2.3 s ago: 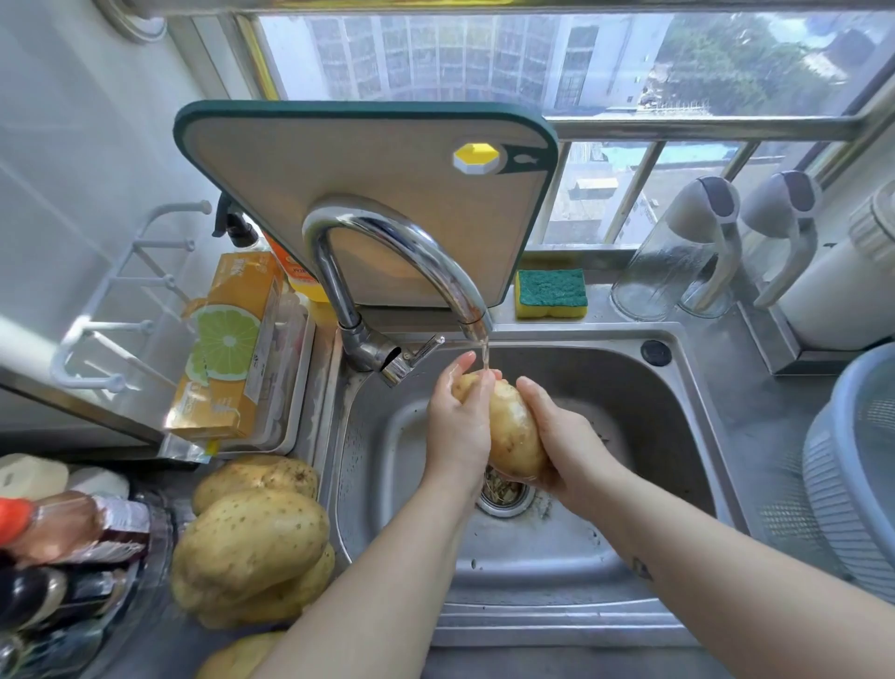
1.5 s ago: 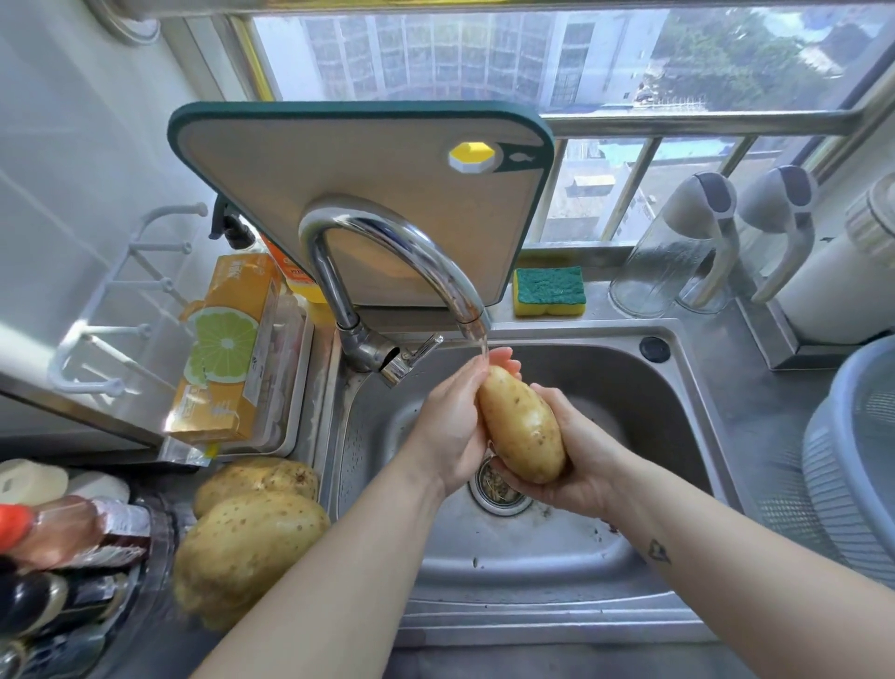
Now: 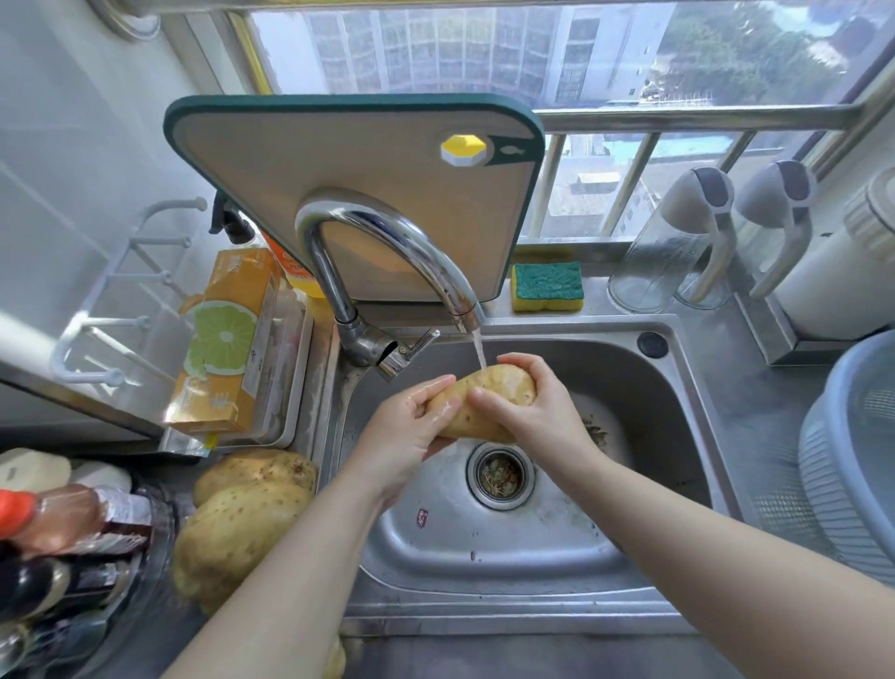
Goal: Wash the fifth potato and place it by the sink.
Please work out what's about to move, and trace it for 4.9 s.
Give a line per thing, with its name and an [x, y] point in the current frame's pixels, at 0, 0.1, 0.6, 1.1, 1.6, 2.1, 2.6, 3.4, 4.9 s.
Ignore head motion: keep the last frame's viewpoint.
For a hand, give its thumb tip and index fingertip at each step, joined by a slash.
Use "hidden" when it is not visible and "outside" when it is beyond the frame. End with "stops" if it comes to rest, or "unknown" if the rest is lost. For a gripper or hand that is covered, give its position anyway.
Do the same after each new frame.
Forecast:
yellow potato: [480, 403] [475, 410] [477, 419] [484, 426] [492, 423] [482, 430] [480, 424] [486, 425] [484, 414]
left hand: [461, 400]/[459, 375] [462, 416]/[456, 386] [461, 390]/[484, 416] [490, 395]/[487, 398] [454, 372]/[477, 393] [481, 379]/[479, 367] [457, 381]/[471, 367] [471, 385]/[474, 361] [458, 380]/[480, 380]
right hand: [467, 390]/[493, 358] [472, 373]/[480, 368] [457, 382]/[467, 362] [515, 360]/[480, 375] [517, 358]/[488, 363] [468, 352]/[455, 370] [469, 365]/[459, 360] [485, 363]/[465, 367] [486, 362]/[482, 348]

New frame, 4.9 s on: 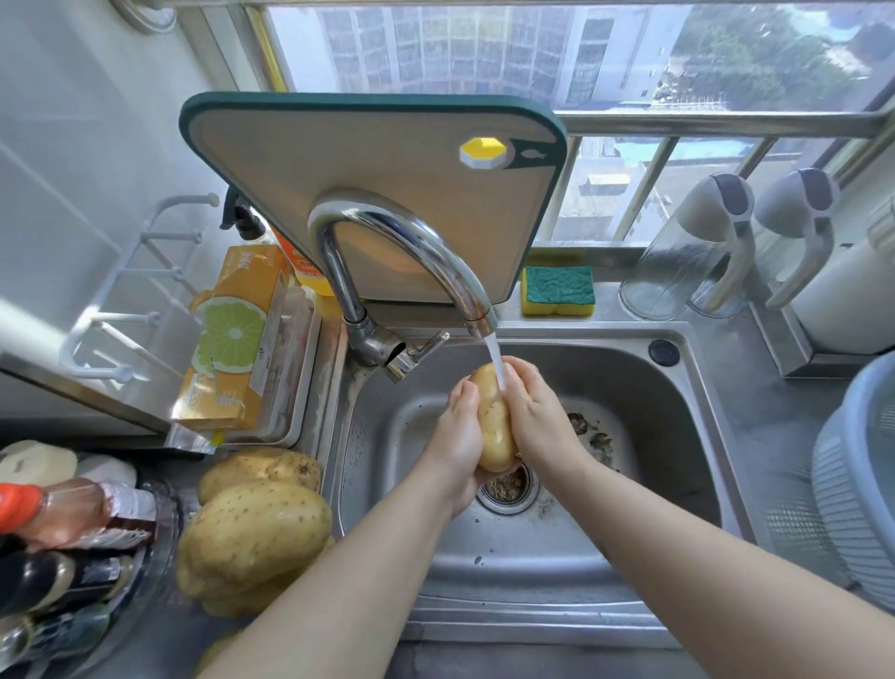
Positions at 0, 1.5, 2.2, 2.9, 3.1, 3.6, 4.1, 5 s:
yellow potato: [492, 419] [502, 415] [501, 415] [534, 422] [539, 415] [526, 398] [572, 395] [554, 402]
left hand: [467, 383]/[489, 383] [454, 387]/[476, 394] [523, 405]/[487, 378] [527, 344]/[536, 409] [536, 364]/[554, 428] [518, 394]/[519, 354] [552, 353]/[562, 411] [546, 373]/[529, 366]
right hand: [495, 366]/[491, 352] [469, 381]/[479, 378] [491, 385]/[472, 387] [534, 370]/[520, 376] [544, 353]/[527, 367] [536, 349]/[510, 377] [603, 361]/[586, 364] [584, 369]/[559, 380]

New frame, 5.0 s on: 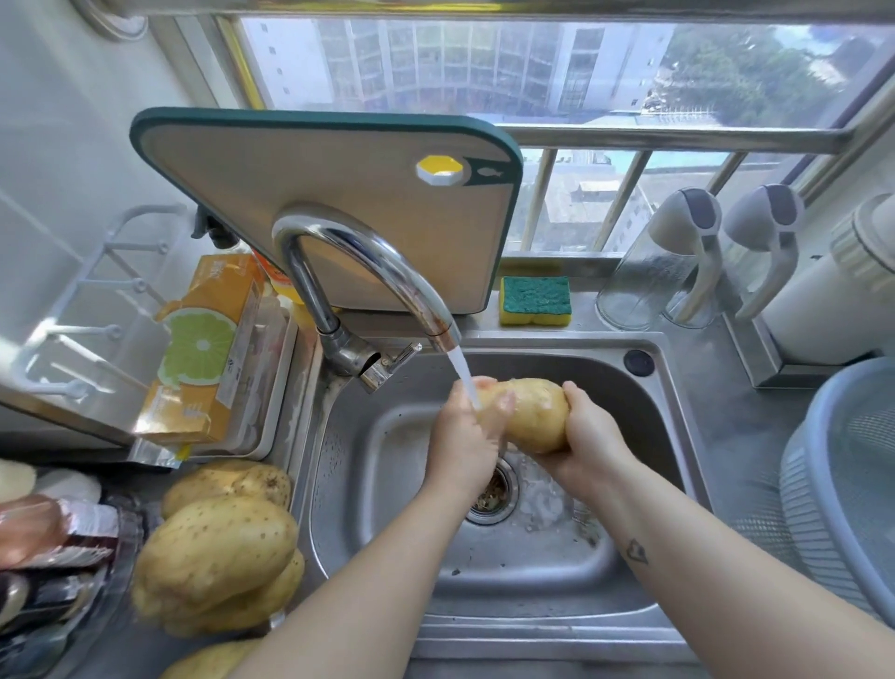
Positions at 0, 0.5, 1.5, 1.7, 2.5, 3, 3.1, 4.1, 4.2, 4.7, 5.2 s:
yellow potato: [526, 414] [449, 434] [506, 396] [549, 392] [509, 420] [441, 410] [433, 410] [463, 420] [457, 424] [492, 412] [544, 394]
left hand: [516, 386]/[500, 378] [443, 425]/[470, 448] [478, 369]/[490, 402] [514, 371]/[526, 377] [478, 371]/[485, 381] [436, 385]/[426, 383] [430, 374]/[408, 372] [434, 389]/[426, 388] [423, 395]/[426, 395] [471, 379]/[462, 369] [504, 368]/[518, 372]
right hand: [556, 380]/[532, 391] [428, 398]/[438, 405] [518, 354]/[518, 368] [577, 348]/[566, 351] [497, 385]/[495, 387] [466, 376]/[458, 375] [449, 378]/[441, 382] [502, 373]/[478, 402] [487, 366]/[470, 401] [504, 383]/[507, 383] [541, 367]/[554, 344]

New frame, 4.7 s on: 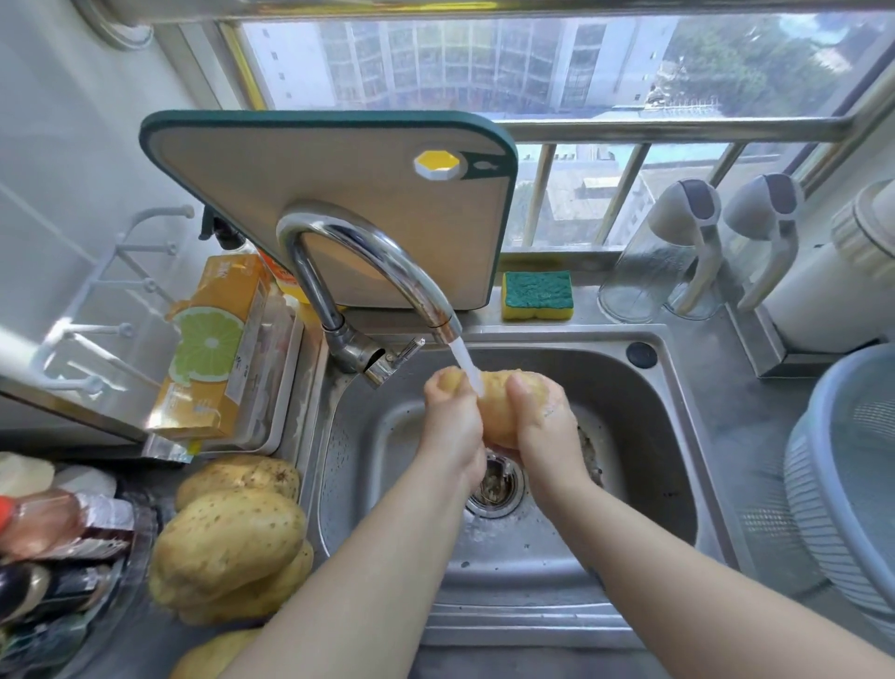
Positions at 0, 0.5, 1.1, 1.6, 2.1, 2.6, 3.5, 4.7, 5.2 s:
yellow potato: [495, 405] [545, 386] [517, 406] [471, 404] [458, 415] [455, 412] [496, 406] [456, 433] [419, 553]
left hand: [473, 372]/[465, 363] [506, 361]/[519, 365] [497, 352]/[493, 356] [433, 387]/[445, 381] [429, 377]/[433, 386] [418, 391]/[431, 389] [447, 369]/[473, 376] [426, 433]/[417, 402] [369, 538]/[382, 494]
right hand: [505, 375]/[509, 376] [542, 359]/[555, 336] [525, 367]/[508, 393] [479, 370]/[474, 370] [457, 391]/[458, 384] [467, 357]/[464, 372] [522, 355]/[501, 382] [460, 479]/[465, 413] [422, 616]/[407, 518]

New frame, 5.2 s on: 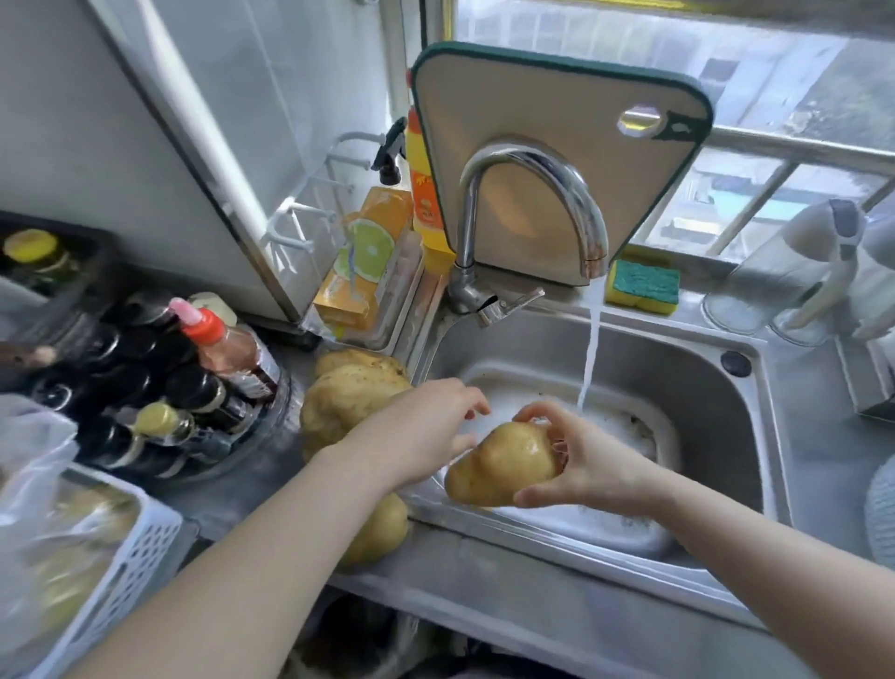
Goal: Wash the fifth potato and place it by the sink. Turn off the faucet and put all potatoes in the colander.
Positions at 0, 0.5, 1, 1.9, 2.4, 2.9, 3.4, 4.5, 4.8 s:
yellow potato: [503, 465] [456, 545] [459, 548] [459, 548] [459, 548] [459, 548] [459, 548] [782, 450] outside
yellow potato: [350, 399] [350, 399] [350, 399] [350, 399] [350, 399] [350, 399] [389, 414] [705, 405] outside
left hand: [481, 427]/[493, 400] [455, 429]/[467, 426] [522, 364]/[522, 390] [547, 295]/[549, 286] [568, 367]/[564, 362] [509, 444]/[528, 437] [415, 433]/[429, 360] [710, 449]/[733, 360] outside
right hand: [513, 500]/[513, 423] [477, 572]/[437, 487] [542, 399]/[547, 417] [596, 326]/[575, 327] [587, 341]/[575, 351] [584, 448]/[575, 441] [510, 548]/[451, 473] [767, 484]/[795, 403] outside

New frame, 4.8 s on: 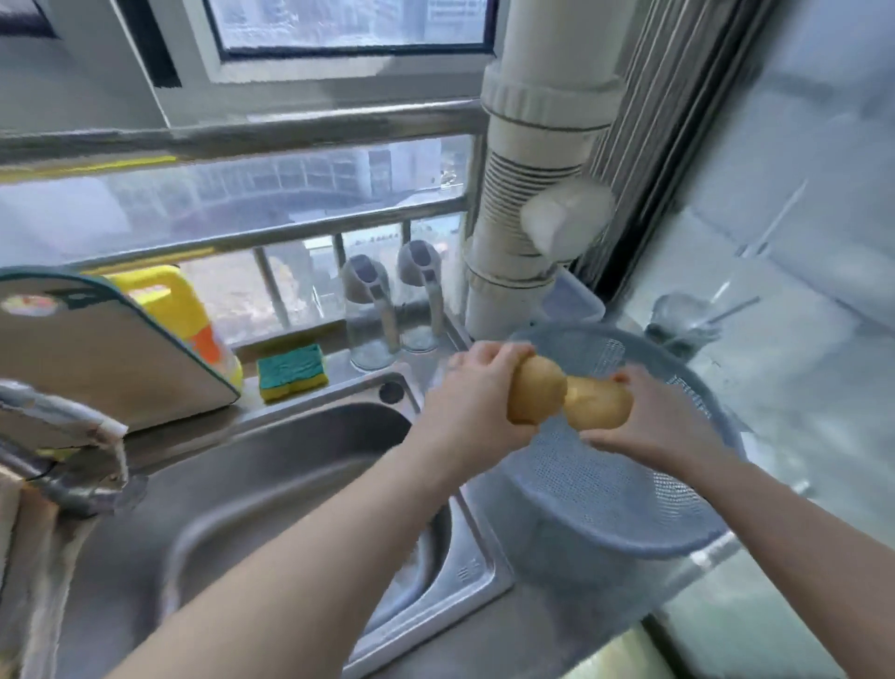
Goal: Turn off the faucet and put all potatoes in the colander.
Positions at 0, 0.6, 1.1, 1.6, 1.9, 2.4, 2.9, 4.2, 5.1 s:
yellow potato: [597, 403] [622, 411] [649, 412] hidden hidden hidden hidden hidden hidden
yellow potato: [534, 389] [559, 421] [532, 416] stops
brown-spotted potato: outside outside outside outside outside outside outside [11, 667] [197, 543]
yellow potato: outside outside outside outside outside outside outside outside [122, 627]
left hand: [536, 423]/[538, 340] [559, 430]/[570, 394] [471, 414]/[477, 410] outside/[143, 603] outside outside outside outside outside/[88, 616]
right hand: [576, 440]/[605, 383] [609, 428]/[642, 400] [533, 407]/[548, 407] outside/[184, 651] outside outside outside outside [153, 549]/[173, 555]

